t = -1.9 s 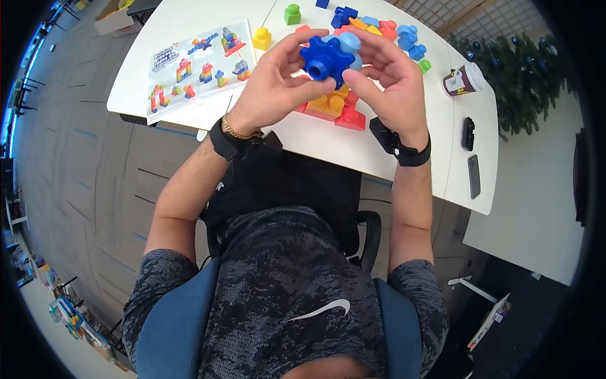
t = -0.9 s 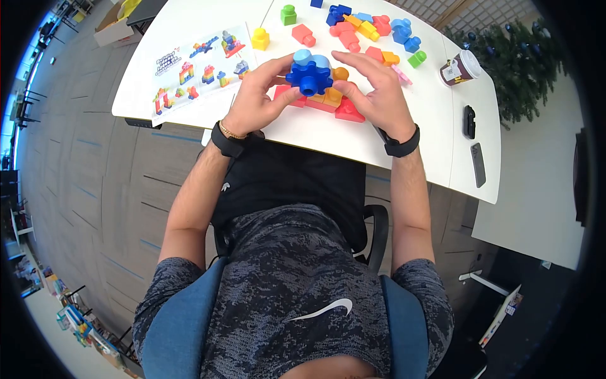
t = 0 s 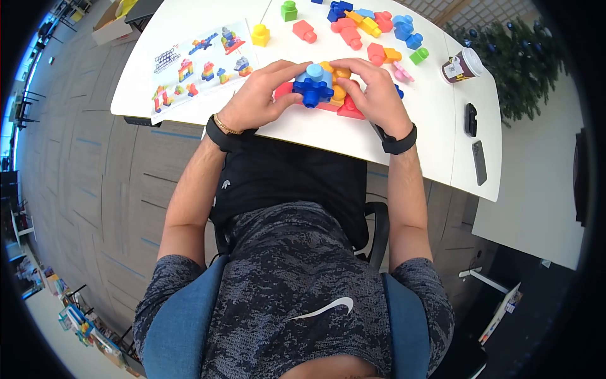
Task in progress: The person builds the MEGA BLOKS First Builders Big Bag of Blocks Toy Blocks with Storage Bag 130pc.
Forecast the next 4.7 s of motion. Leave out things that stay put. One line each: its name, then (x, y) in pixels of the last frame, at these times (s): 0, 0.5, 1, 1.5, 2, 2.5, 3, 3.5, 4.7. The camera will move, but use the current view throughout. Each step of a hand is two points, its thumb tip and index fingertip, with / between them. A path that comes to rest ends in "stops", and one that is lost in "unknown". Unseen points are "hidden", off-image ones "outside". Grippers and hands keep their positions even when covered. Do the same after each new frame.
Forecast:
pink gear: (402, 73) (402, 73) (402, 73) (402, 73) (406, 71) (346, 131) (303, 129) (282, 121) (296, 119)
left hand: (299, 95)/(311, 62) (294, 96)/(312, 62) (288, 95)/(303, 60) (275, 86)/(279, 57) (305, 137)/(310, 127) (341, 139)/(348, 122) (285, 121)/(301, 122) (264, 113)/(281, 112) (276, 107)/(294, 108)
right hand: (338, 78)/(333, 61) (340, 78)/(334, 59) (349, 110)/(346, 62) (400, 65)/(406, 50) (416, 68)/(410, 62) (356, 131)/(357, 121) (384, 48)/(384, 45) (351, 37)/(349, 17) (346, 57)/(345, 37)

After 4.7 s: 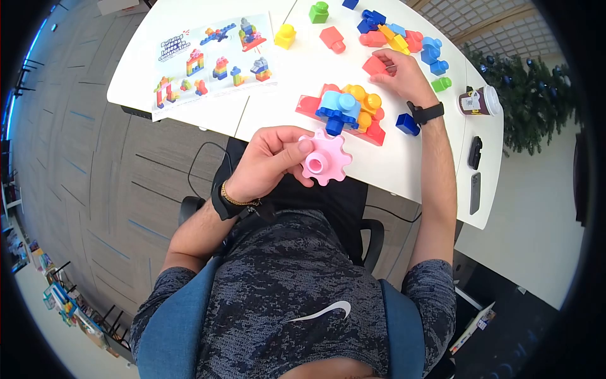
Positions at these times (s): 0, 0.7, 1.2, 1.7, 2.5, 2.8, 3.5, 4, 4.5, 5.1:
pink gear: (325, 157) (320, 156) (308, 150) (312, 140) (378, 168) (379, 178) (369, 178) (364, 197) (376, 191) (378, 137)
wide coral gear-holder block: (414, 41) (414, 41) (414, 41) (413, 44) (388, 134) (384, 144) (373, 143) (372, 167) (386, 169) (381, 120)
left hand: (303, 138)/(321, 138) (296, 133)/(314, 137) (284, 128)/(302, 134) (288, 128)/(307, 121) (349, 165)/(364, 159) (350, 167)/(362, 158) (344, 171)/(352, 157) (344, 187)/(345, 174) (362, 188)/(367, 163) (346, 139)/(357, 86)
right hand: (372, 76)/(374, 54) (371, 63)/(374, 45) (425, 34)/(429, 29) (415, 37)/(417, 29) (402, 157)/(413, 135) (412, 168)/(414, 155) (404, 172)/(403, 154) (357, 212)/(384, 158) (381, 189)/(403, 155) (380, 142)/(390, 110)

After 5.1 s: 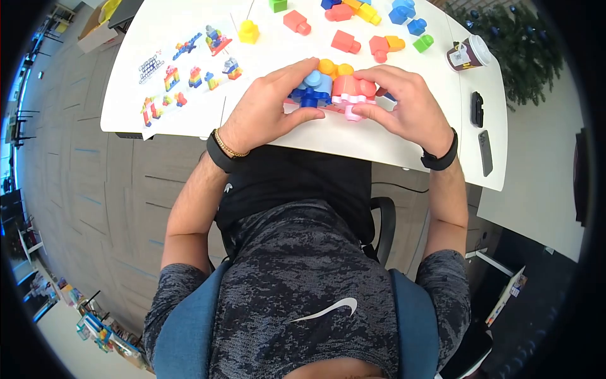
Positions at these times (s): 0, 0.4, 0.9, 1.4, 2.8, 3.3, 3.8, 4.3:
small orange block: (396, 44) (396, 44) (396, 44) (396, 44) (395, 31) (348, 1) outside (291, 48)
small orange block: (352, 3) (352, 3) (352, 3) (352, 3) (352, 3) (352, 1) outside (389, 59)
left hand: (321, 116)/(318, 59) (320, 112)/(321, 59) (321, 111)/(318, 60) (295, 88)/(285, 50) (297, 14)/(290, 5) (312, 19)/(310, 16) outside (295, 56)/(296, 37)
right hand: (356, 110)/(359, 75) (350, 110)/(351, 79) (350, 108)/(354, 79) (368, 74)/(373, 48) (386, 30)/(391, 21) (350, 3)/outside outside (380, 55)/(378, 46)

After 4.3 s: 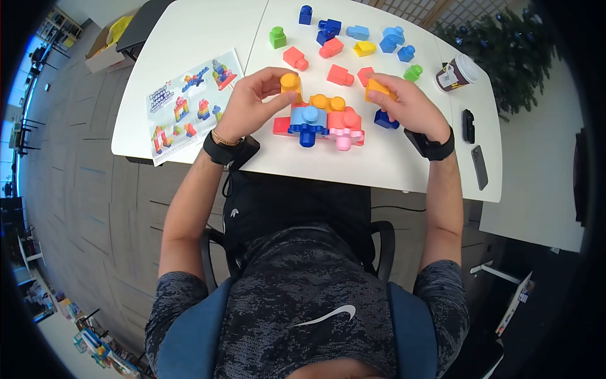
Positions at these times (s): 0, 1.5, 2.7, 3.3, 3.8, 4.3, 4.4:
small orange block: (291, 86) (300, 104) hidden hidden hidden hidden hidden
small orange block: (378, 91) (351, 106) hidden hidden hidden hidden hidden
yellow block: (254, 68) (254, 68) (296, 93) (302, 101) stops
yellow block: (365, 48) (365, 48) (360, 97) (361, 107) stops
dark blue block: (385, 119) (385, 119) (385, 119) (385, 119) (393, 116) (378, 87) (351, 94)
dark blue block: (324, 37) (324, 37) (324, 37) (324, 37) (326, 47) (329, 63) (321, 81)
left hand: (294, 93)/(295, 74) (297, 98)/(305, 92) (291, 95)/(301, 69) (274, 59)/(277, 46) (332, 36)/(333, 24) (333, 71)/(348, 35) (328, 87)/(346, 48)
right hand: (369, 88)/(368, 79) (349, 107)/(345, 102) (360, 106)/(360, 80) (384, 123)/(391, 98) (391, 121)/(395, 107) (382, 101)/(386, 76) (360, 104)/(359, 80)

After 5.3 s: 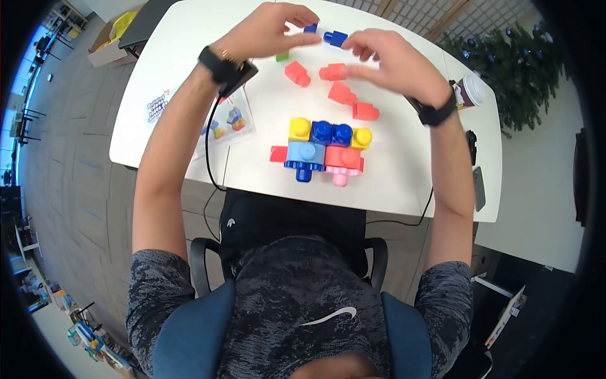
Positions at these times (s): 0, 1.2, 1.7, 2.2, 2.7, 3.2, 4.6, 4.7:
dark blue block: (311, 27) (324, 122) (324, 123) (324, 123) (324, 123) (324, 123) (327, 114) (330, 104)
dark blue block: (335, 39) (347, 128) (347, 126) (347, 126) (347, 126) (347, 126) (352, 118) (353, 111)
green block: (282, 56) (282, 56) (282, 56) (284, 49) (299, 125) (297, 122) (249, 106) (249, 106)
green block: (420, 98) (420, 98) (420, 98) (412, 92) (379, 136) (378, 135) (402, 131) (402, 131)
left hand: (313, 38)/(314, 18) (326, 137)/(355, 89) (296, 41)/(284, 8) (290, 57)/(279, 38) (303, 138)/(305, 108) (303, 138)/(305, 111) (316, 142)/(315, 129) (318, 134)/(317, 121)
right hand: (344, 74)/(348, 51) (348, 143)/(352, 114) (409, 79)/(422, 57) (403, 95)/(413, 81) (369, 149)/(375, 122) (368, 149)/(373, 121) (336, 142)/(333, 129) (336, 134)/(334, 123)

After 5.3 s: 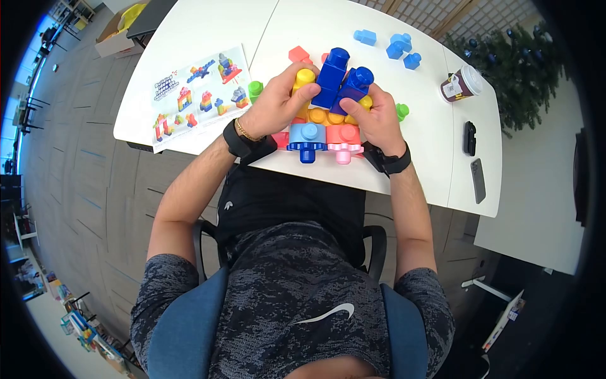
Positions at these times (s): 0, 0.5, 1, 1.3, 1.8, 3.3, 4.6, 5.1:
dark blue gear on light blue block: (308, 140) (308, 140) (308, 140) (308, 140) (305, 140) (300, 133) (303, 121) (297, 128)
pink gear: (344, 153) (344, 153) (344, 153) (344, 153) (341, 148) (335, 149) (333, 141) (327, 145)
wide coral gear-holder block: (344, 135) (344, 135) (344, 135) (344, 135) (342, 133) (336, 133) (338, 119) (324, 127)
small orange block: (302, 112) (300, 95) (283, 98) (274, 100) (259, 104) stops
small orange block: (351, 119) (351, 119) (351, 119) (351, 119) (348, 114) (330, 114) (382, 126) (378, 132)
yellow block: (304, 81) (305, 67) (288, 80) (289, 86) (279, 92) stops
yellow block: (365, 102) (372, 90) (371, 100) (374, 103) hidden (390, 97) stops
dark blue block: (347, 100) (356, 83) (354, 95) (340, 89) (331, 97) stops
dark blue block: (326, 93) (327, 75) (307, 82) (305, 82) (308, 72) stops
dark blue block: (335, 65) (335, 51) (321, 81) (315, 94) (307, 89) stops
dark blue block: (358, 81) (373, 64) (359, 86) (356, 94) stops
long red base with stacked blocks: (326, 118) (326, 118) (326, 118) (326, 118) (327, 118) (315, 114) (314, 140) (319, 138)
left hand: (319, 86)/(318, 75) (321, 79)/(319, 56) (296, 87)/(299, 66) (293, 89)/(298, 64) (307, 154)/(299, 109) (296, 147)/(297, 109) (300, 123)/(299, 100) (302, 146)/(301, 101)
right hand: (339, 99)/(339, 83) (351, 79)/(351, 66) (347, 97)/(350, 78) (352, 102)/(353, 79) (353, 118)/(344, 105) (334, 117)/(329, 105) (393, 132)/(389, 119) (313, 145)/(320, 110)

